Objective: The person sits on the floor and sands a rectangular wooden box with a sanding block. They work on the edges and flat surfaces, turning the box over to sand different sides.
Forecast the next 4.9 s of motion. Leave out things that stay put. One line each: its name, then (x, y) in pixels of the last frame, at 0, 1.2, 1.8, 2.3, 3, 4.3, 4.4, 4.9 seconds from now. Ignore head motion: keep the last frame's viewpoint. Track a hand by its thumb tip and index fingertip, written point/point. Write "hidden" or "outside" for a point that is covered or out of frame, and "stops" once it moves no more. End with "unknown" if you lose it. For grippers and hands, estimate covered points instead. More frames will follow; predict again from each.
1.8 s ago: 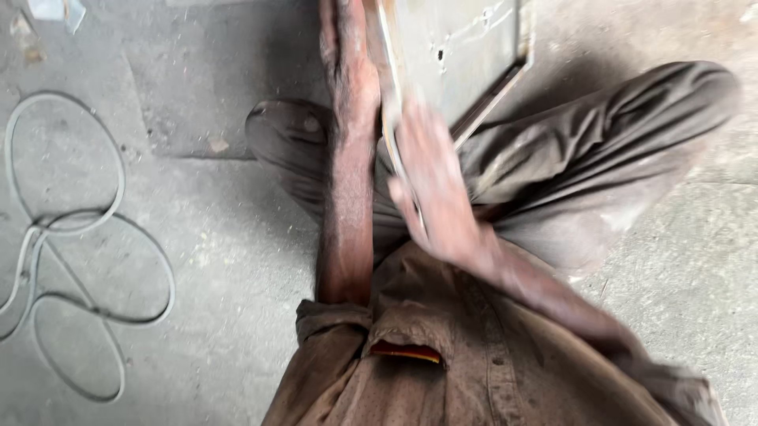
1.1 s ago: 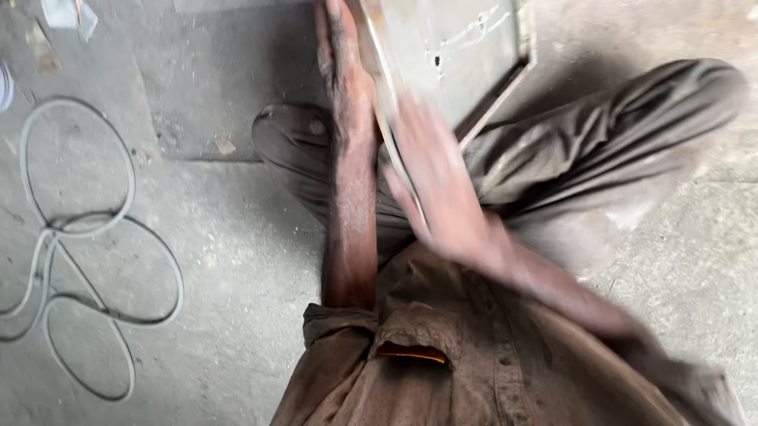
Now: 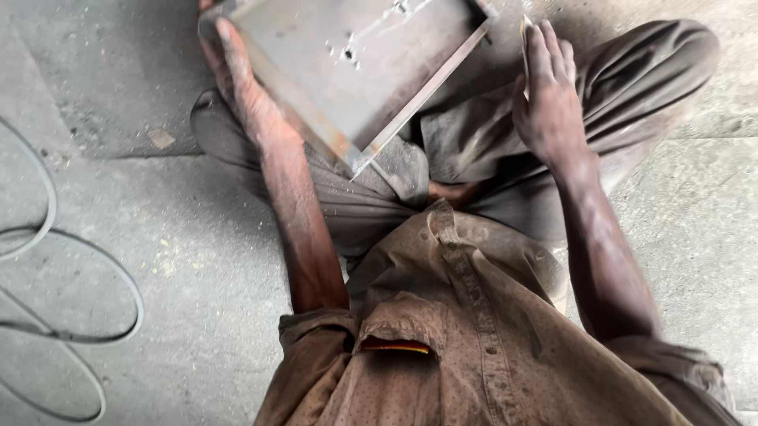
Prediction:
shallow gray rectangular box with holes: (361, 41) (361, 44) (348, 34) (346, 27) (345, 24) (346, 24) (344, 31) (351, 40)
folded piece of sandpaper: (525, 47) (496, 27) outside outside outside outside outside (500, 19)
left hand: (210, 49)/(202, 25) (224, 60)/(212, 26) (244, 43)/(210, 18) (248, 44)/(214, 17) (250, 42)/(215, 16) (253, 44)/(214, 17) (253, 45)/(218, 21) (250, 49)/(217, 22)
right hand: (524, 87)/(532, 34) (510, 49)/(498, 12) outside outside outside outside outside (525, 37)/(504, 12)

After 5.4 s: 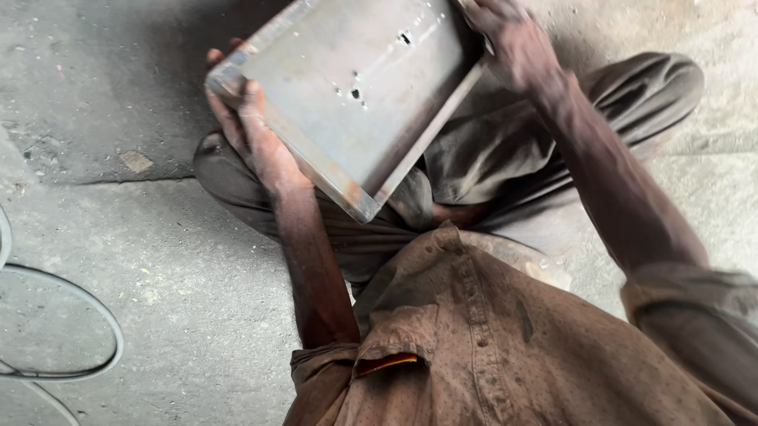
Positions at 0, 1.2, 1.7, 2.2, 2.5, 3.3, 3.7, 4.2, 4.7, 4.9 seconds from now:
shallow gray rectangular box with holes: (359, 77) (360, 72) (359, 67) (356, 77) (367, 63) (361, 71) (356, 69) (355, 72) stops
folded piece of sandpaper: (476, 21) outside (399, 5) (338, 27) (303, 40) (307, 4) outside (341, 4) (328, 24) (322, 34)
left hand: (257, 92)/(213, 56) (263, 84)/(219, 52) (271, 85)/(229, 56) (259, 76)/(243, 47) (250, 75)/(244, 38) (229, 91)/(238, 51) (234, 89)/(234, 54) (236, 91)/(237, 57) (245, 86)/(246, 54) (249, 83)/(254, 52)
right hand: (487, 48)/(470, 7) (463, 5)/outside unknown

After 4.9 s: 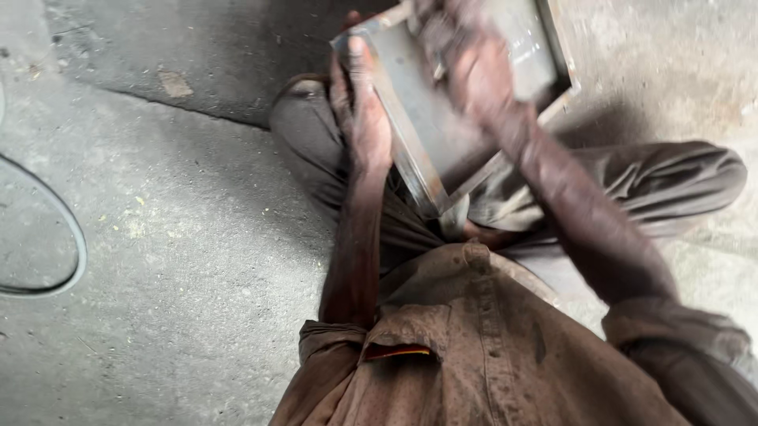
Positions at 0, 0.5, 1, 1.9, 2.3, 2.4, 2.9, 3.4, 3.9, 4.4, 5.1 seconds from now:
shallow gray rectangular box with holes: (450, 80) (452, 80) (450, 84) (455, 79) (466, 78) (488, 85) (625, 158) (596, 137) (574, 137) (631, 135) (638, 167)
folded piece of sandpaper: (426, 30) (438, 39) (451, 35) (410, 16) (578, 9) (629, 52) (536, 141) (459, 216) (516, 161) (552, 174) (613, 128)
left hand: (352, 51)/(358, 23) (349, 53)/(359, 27) (348, 51)/(362, 25) (330, 64)/(345, 30) (393, 61)/(358, 16) (426, 80)/(387, 25) (584, 190)/(620, 130) (571, 161)/(595, 74) (551, 145)/(558, 59) (575, 174)/(624, 92) (559, 203)/(613, 147)
right hand: (440, 52)/(430, 23) (425, 45)/(413, 30) (463, 47)/(458, 33) (430, 55)/(418, 21) (582, 12)/(573, 1) (625, 72)/(615, 43) (505, 202)/(510, 178) (485, 213)/(477, 191) (501, 194)/(484, 158) (511, 168)/(503, 159) (637, 121)/(623, 105)

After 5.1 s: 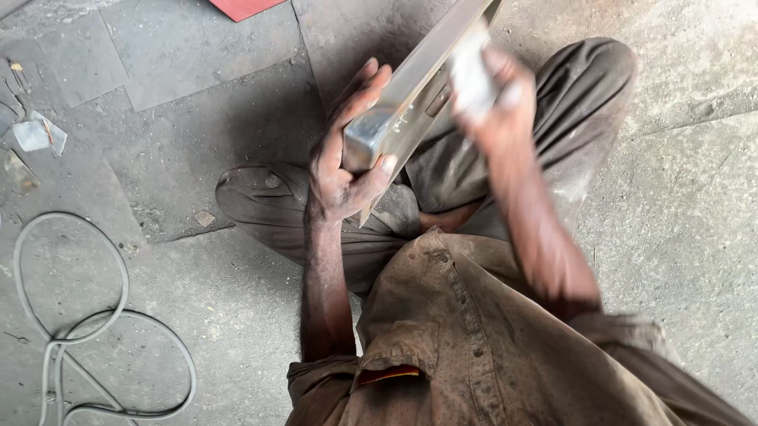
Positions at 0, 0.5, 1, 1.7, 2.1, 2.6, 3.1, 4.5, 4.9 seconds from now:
shallow gray rectangular box with holes: (417, 95) (400, 90) (403, 88) (394, 89) (393, 94) (386, 92) (384, 93) (390, 106) (383, 110)
folded piece of sandpaper: (471, 73) (488, 77) (441, 48) (447, 41) (436, 53) (438, 59) (440, 72) (399, 106) (438, 107)
left hand: (391, 154)/(374, 95) (359, 139)/(323, 82) (362, 157)/(323, 97) (351, 162)/(305, 99) (339, 154)/(297, 96) (328, 145)/(284, 86) (338, 146)/(297, 88) (364, 104)/(322, 55) (366, 106)/(334, 66)
right hand: (483, 56)/(465, 53) (493, 79)/(495, 65) (438, 33)/(441, 28) (431, 43)/(438, 31) (424, 60)/(435, 39) (421, 76)/(423, 60) (447, 91)/(450, 61) (421, 149)/(412, 107) (445, 140)/(438, 103)

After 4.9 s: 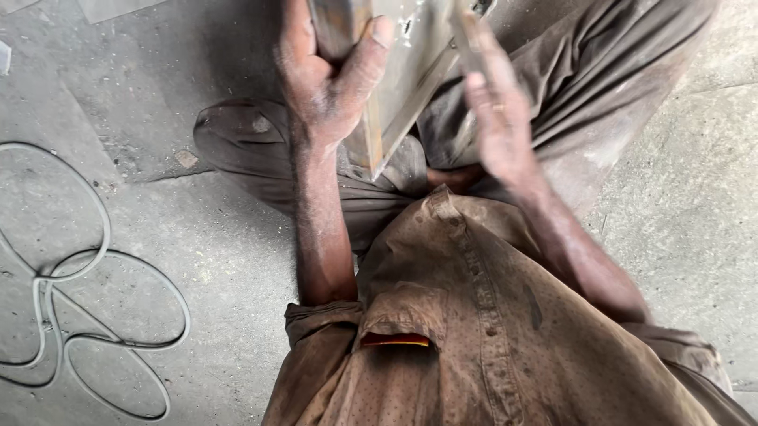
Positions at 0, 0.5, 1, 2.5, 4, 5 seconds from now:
shallow gray rectangular box with holes: (403, 41) (409, 13) outside (400, 12) (396, 8) (387, 10)
folded piece of sandpaper: (468, 41) (509, 16) outside outside (436, 5) outside
left hand: (382, 35)/outside (360, 41)/outside (352, 48)/outside (329, 85)/outside (303, 72)/outside (312, 55)/outside
right hand: (472, 86)/(468, 36) (525, 23)/outside outside outside outside (407, 26)/outside

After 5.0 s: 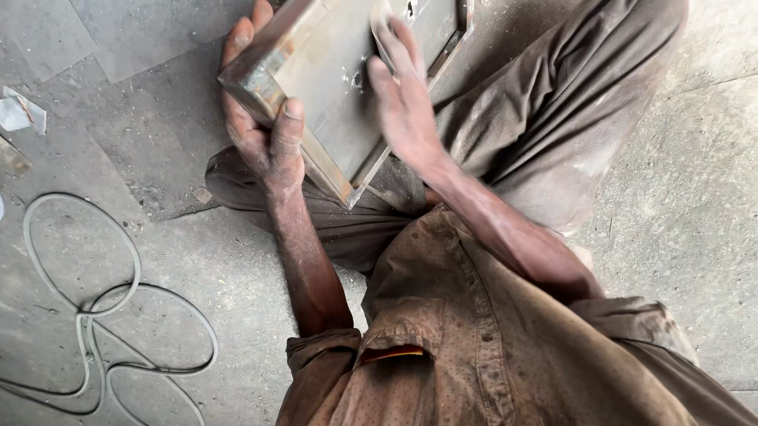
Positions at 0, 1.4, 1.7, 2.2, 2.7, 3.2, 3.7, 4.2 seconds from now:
shallow gray rectangular box with holes: (361, 62) (356, 69) (359, 71) (361, 67) (369, 64) (358, 68) (357, 74) (349, 96)
folded piece of sandpaper: (385, 35) (405, 54) (394, 46) (338, 99) (364, 124) (371, 128) (428, 27) (519, 18)
left hand: (297, 108)/(241, 42) (287, 98)/(230, 44) (288, 81)/(235, 38) (290, 66)/(288, 72) (277, 66)/(277, 71) (264, 70)/(253, 55) (287, 100)/(236, 78) (267, 130)/(238, 128)
right hand: (387, 66)/(394, 31) (394, 71)/(391, 34) (372, 63)/(365, 36) (357, 106)/(319, 80) (405, 125)/(381, 100) (412, 103)/(405, 101) (438, 70)/(431, 54) (534, 14)/(543, 3)

